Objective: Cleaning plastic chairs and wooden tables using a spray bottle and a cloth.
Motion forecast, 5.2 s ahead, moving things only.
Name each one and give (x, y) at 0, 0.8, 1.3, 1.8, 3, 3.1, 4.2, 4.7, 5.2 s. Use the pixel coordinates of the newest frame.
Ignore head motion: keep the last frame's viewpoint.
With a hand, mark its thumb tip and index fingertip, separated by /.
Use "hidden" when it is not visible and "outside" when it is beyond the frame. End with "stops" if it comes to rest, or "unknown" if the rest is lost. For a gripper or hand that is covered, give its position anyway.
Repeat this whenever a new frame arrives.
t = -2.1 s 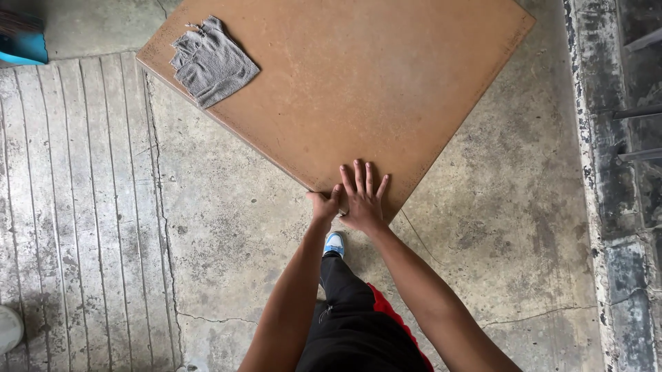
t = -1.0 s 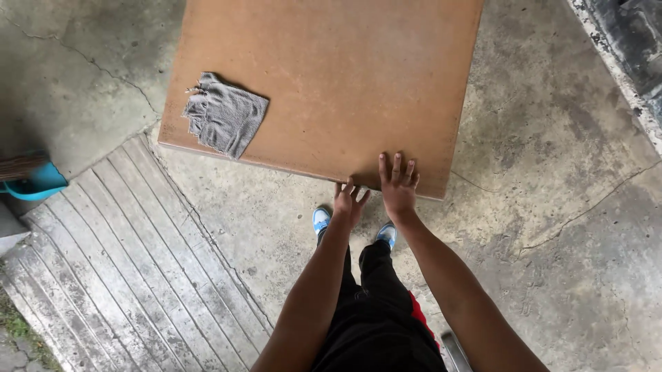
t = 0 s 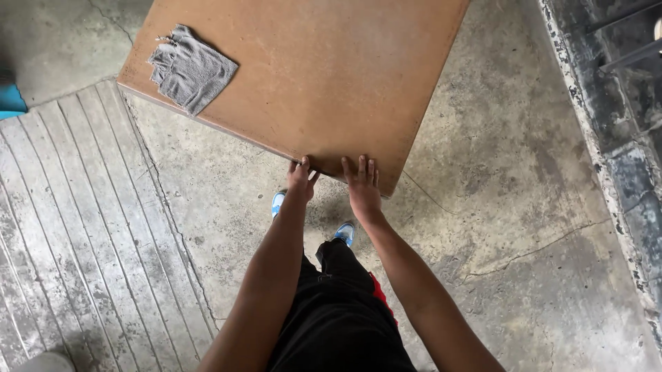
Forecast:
left hand: (305, 157)/(301, 152) (332, 189)/(338, 198) (409, 311)/(405, 304) outside outside outside outside outside outside
right hand: (355, 180)/(344, 156) (340, 207)/(354, 175) (406, 317)/(420, 311) outside outside outside outside outside outside

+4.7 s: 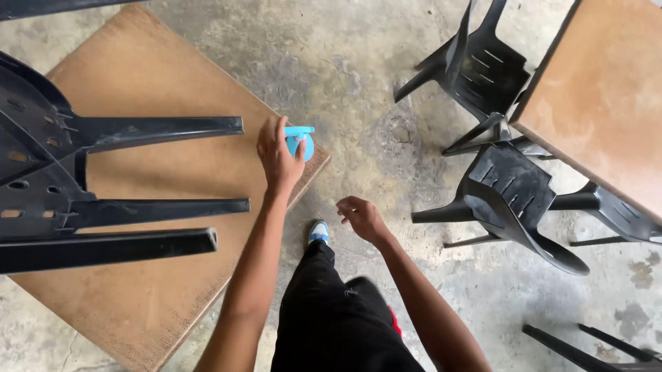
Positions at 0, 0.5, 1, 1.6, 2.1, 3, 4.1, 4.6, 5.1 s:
blue and pink spray bottle: (300, 143) (335, 184) (321, 234) (222, 368) outside outside outside outside outside
left hand: (298, 143)/(276, 118) (332, 168)/(327, 164) (289, 297)/(300, 269) outside outside outside outside outside outside
right hand: (343, 207)/(340, 205) (335, 201)/(346, 152) (335, 275)/(325, 257) outside outside outside outside outside outside

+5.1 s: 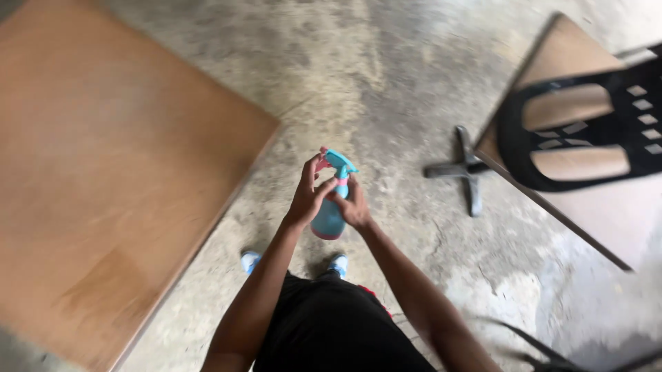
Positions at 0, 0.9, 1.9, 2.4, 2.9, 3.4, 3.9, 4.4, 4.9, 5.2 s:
grey cleaning cloth: (254, 237) (519, 183) (647, 161) (628, 172) (581, 172) (570, 174) (586, 189) outside outside outside
blue and pink spray bottle: (332, 202) (492, 162) (601, 159) (549, 170) (531, 158) (500, 178) (517, 185) (627, 224) (636, 223) (630, 220)
left hand: (334, 181)/(322, 155) (546, 138)/(544, 129) outside/(659, 138) (621, 144)/(595, 146) (594, 129)/(573, 131) (564, 139)/(544, 144) (591, 167)/(568, 171) outside outside (657, 195)/(655, 198)
right hand: (331, 196)/(331, 183) (481, 180)/(504, 166) (639, 161)/(639, 161) (605, 162)/(600, 160) (555, 153)/(547, 150) (545, 160)/(539, 159) (569, 192)/(560, 188) (656, 223)/(654, 217) outside outside

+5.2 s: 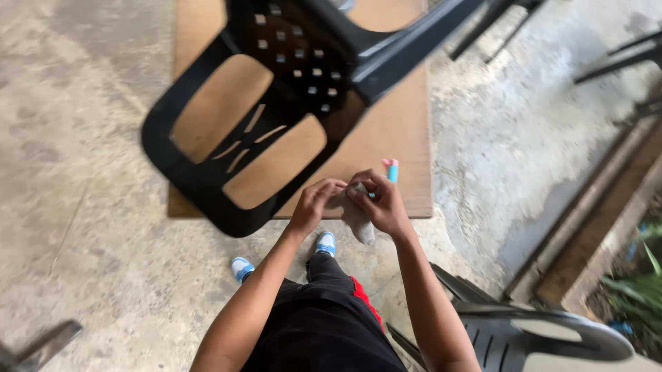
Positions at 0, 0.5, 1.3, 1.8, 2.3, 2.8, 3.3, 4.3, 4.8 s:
grey cleaning cloth: (358, 213) (132, 229) outside outside outside outside outside (278, 7) (278, 57)
black plastic chair with perforated seat: (290, 93) (290, 93) (290, 93) (290, 93) (290, 93) (304, 76) (306, 93) (305, 85) (303, 84)
left hand: (330, 188)/(340, 186) (108, 226)/(110, 231) outside outside outside outside outside outside outside
right hand: (352, 194)/(352, 185) (144, 207)/(151, 198) (29, 74)/(34, 75) (104, 16)/(121, 20) outside outside (283, 34)/(306, 29) outside/(303, 18) (272, 0)/(299, 22)

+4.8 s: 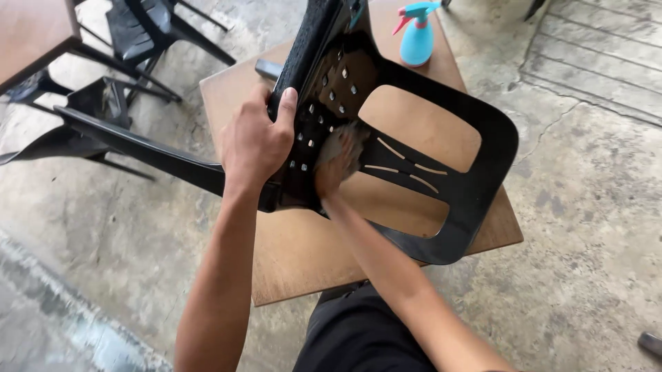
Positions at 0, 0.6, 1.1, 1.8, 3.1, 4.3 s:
grey cleaning cloth: (343, 148) (269, 165) (278, 199) (290, 224) (355, 218) (364, 139)
black plastic chair with perforated seat: (346, 134) (340, 142) (339, 136) (335, 142) (332, 143) (338, 127)
left hand: (289, 89)/(275, 98) (261, 139)/(270, 111) (268, 150)/(267, 105) (281, 147)/(256, 95) (268, 156)/(244, 139) (312, 135)/(269, 117)
right hand: (297, 164)/(301, 141) (241, 175)/(279, 136) (255, 216)/(232, 192) (268, 233)/(294, 201) (368, 236)/(365, 219) (325, 157)/(356, 119)

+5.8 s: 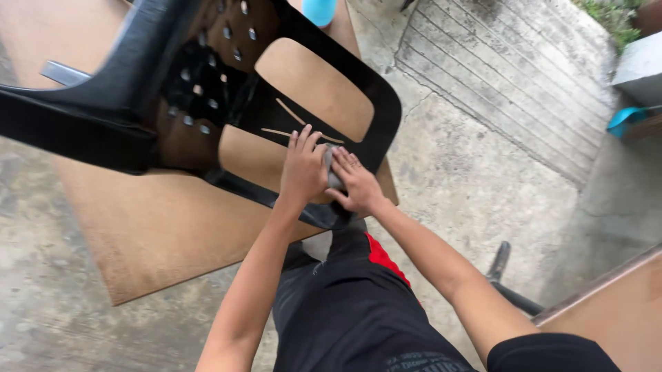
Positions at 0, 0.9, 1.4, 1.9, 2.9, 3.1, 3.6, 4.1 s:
grey cleaning cloth: (334, 168) (370, 163) (298, 75) (360, 114) (357, 84) outside outside hidden
black plastic chair with perforated seat: (233, 95) (242, 125) (243, 119) (235, 106) (251, 101) (319, 71) outside outside
left hand: (324, 157)/(325, 146) (342, 151)/(333, 149) (340, 151)/(335, 152) (347, 148)/(343, 152) (337, 125)/(307, 116) outside outside outside
right hand: (336, 186)/(332, 155) (386, 157)/(363, 163) (319, 69)/(299, 78) (382, 108)/(361, 115) (371, 67)/(356, 74) outside outside unknown

